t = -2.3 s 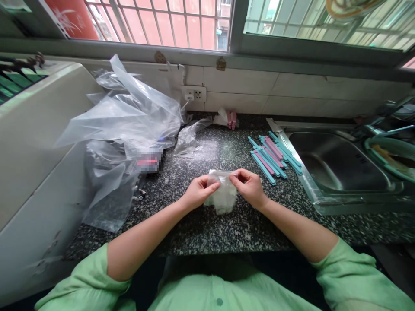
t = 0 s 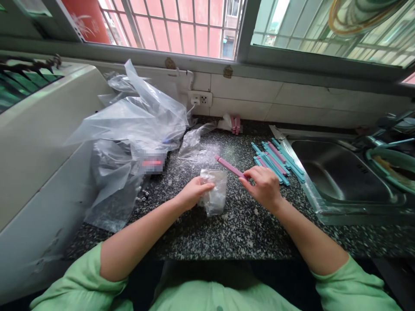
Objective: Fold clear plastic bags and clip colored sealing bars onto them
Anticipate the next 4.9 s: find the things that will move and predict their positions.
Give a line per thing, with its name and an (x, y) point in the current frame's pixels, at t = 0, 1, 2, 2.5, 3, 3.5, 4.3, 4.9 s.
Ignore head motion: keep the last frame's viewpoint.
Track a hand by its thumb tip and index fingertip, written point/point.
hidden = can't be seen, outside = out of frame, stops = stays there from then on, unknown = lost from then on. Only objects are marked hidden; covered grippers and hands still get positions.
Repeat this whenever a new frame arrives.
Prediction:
pink sealing bar clip: (232, 168) (217, 181) (220, 178) (219, 179) (219, 181) stops
left hand: (218, 186)/(218, 184) (216, 183)/(220, 180) (214, 188)/(218, 182) (206, 170)/(216, 178) (208, 171)/(215, 184) stops
right hand: (240, 177)/(244, 178) (232, 189)/(235, 182) (234, 187)/(235, 185) (234, 188)/(233, 184) (234, 189)/(232, 188) (235, 189)/(232, 188) stops

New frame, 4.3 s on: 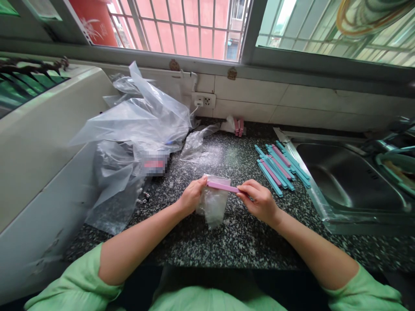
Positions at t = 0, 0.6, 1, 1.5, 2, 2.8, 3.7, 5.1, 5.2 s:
small folded clear plastic bag: (215, 203) (215, 204) (215, 204) (216, 204) (215, 204) (215, 203) (216, 202) (213, 196) (213, 193)
pink sealing bar clip: (224, 187) (224, 187) (224, 186) (224, 187) (225, 185) (226, 184) (231, 185) (239, 185) (240, 183)
left hand: (210, 176)/(216, 188) (210, 177)/(213, 189) (210, 177)/(215, 187) (210, 176)/(215, 187) (209, 176)/(215, 188) (208, 175)/(215, 184) (208, 174)/(212, 183) (206, 172)/(214, 181) (210, 177)/(216, 179)
right hand: (240, 193)/(236, 190) (240, 192)/(236, 190) (241, 193)/(236, 189) (241, 193)/(236, 190) (241, 191)/(238, 189) (242, 190)/(240, 187) (249, 189)/(247, 187) (241, 188)/(241, 186) (242, 187)/(241, 185)

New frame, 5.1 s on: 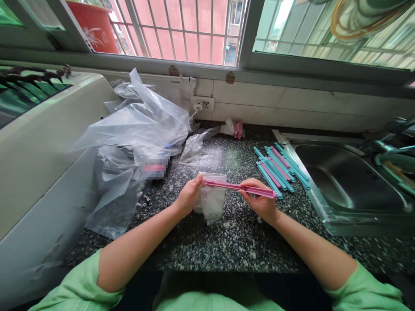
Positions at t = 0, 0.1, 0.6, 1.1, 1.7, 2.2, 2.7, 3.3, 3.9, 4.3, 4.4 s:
small folded clear plastic bag: (213, 199) (213, 196) (220, 204) (220, 205) (218, 204) (215, 204) (216, 205) stops
pink sealing bar clip: (239, 187) (239, 186) (241, 182) (239, 189) (236, 190) (233, 191) (232, 192) (224, 191) (220, 189) stops
left hand: (205, 175)/(214, 184) (210, 180)/(215, 182) (221, 196)/(221, 192) (222, 198)/(224, 193) (220, 191)/(223, 189) (216, 184)/(215, 188) (217, 186)/(216, 190) (218, 188)/(218, 193) (215, 183)/(216, 193) (201, 171)/(216, 191) (201, 172)/(213, 192)
right hand: (241, 191)/(240, 188) (241, 190)/(241, 187) (243, 186)/(243, 184) (238, 192)/(239, 190) (237, 193)/(237, 190) (236, 195)/(236, 191) (239, 197)/(242, 192) (237, 199)/(233, 194) (234, 199)/(229, 194) stops

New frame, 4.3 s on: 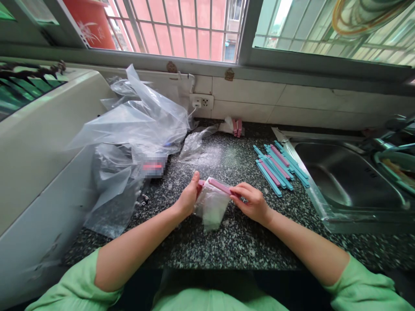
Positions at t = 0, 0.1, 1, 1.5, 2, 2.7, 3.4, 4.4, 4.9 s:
small folded clear plastic bag: (213, 206) (213, 206) (217, 203) (217, 202) (219, 205) (221, 205) (220, 205) (219, 204) (217, 196)
left hand: (200, 170)/(215, 189) (200, 170)/(212, 191) (217, 188)/(215, 188) (215, 182)/(210, 191) (218, 188)/(215, 191) (218, 188)/(218, 190) (216, 187)/(216, 190) (218, 189)/(217, 188) (213, 183)/(212, 183)
right hand: (233, 197)/(227, 192) (233, 196)/(227, 191) (234, 193)/(228, 188) (235, 193)/(233, 182) (231, 193)/(234, 194) (232, 192)/(234, 194) (232, 193)/(234, 195) (230, 195)/(233, 194) (232, 193)/(234, 185)

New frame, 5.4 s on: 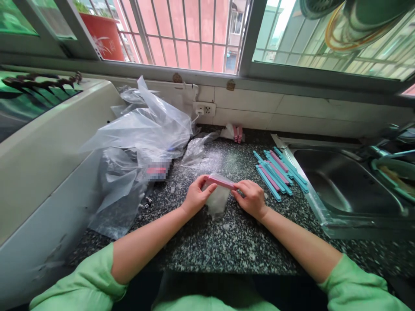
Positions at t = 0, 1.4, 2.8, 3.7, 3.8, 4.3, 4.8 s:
small folded clear plastic bag: (218, 197) (229, 127) stops
pink sealing bar clip: (220, 182) (236, 130) stops
wrinkled clear plastic bag: (198, 149) (198, 149) (228, 179) (251, 173) (244, 175) (228, 171) (222, 178)
left hand: (216, 184)/(212, 180) (230, 143)/(232, 137) (205, 163)/(205, 166) (225, 172)/(230, 178) (228, 177)/(230, 179) (198, 160)/(196, 164) (196, 161)/(205, 156)
right hand: (232, 189)/(232, 187) (237, 133)/(240, 138) (238, 173)/(238, 174) (262, 185)/(261, 189) (262, 185)/(260, 188) (258, 177)/(255, 179) (250, 174)/(247, 177)

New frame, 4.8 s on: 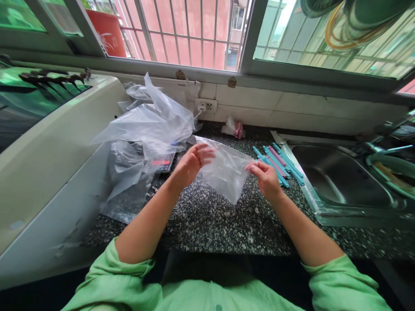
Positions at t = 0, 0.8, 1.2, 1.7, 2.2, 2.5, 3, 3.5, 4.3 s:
wrinkled clear plastic bag: (224, 168) (222, 173) (223, 168) (226, 178) (223, 187) (222, 189) (218, 188) (217, 188) (216, 182)
left hand: (201, 152)/(208, 149) (201, 150)/(199, 153) (203, 155)/(198, 144) (198, 197)/(206, 190) (203, 210)/(212, 208) (202, 210)/(213, 208) (208, 215)/(213, 203) (206, 209)/(208, 210) (201, 200)/(201, 185)
right hand: (249, 166)/(246, 169) (255, 163)/(249, 168) (255, 163)/(254, 165) (256, 193)/(255, 194) (246, 185)/(241, 179) (235, 181)/(232, 177) (234, 184)/(228, 181) (237, 195)/(233, 190) (241, 185)/(239, 188)

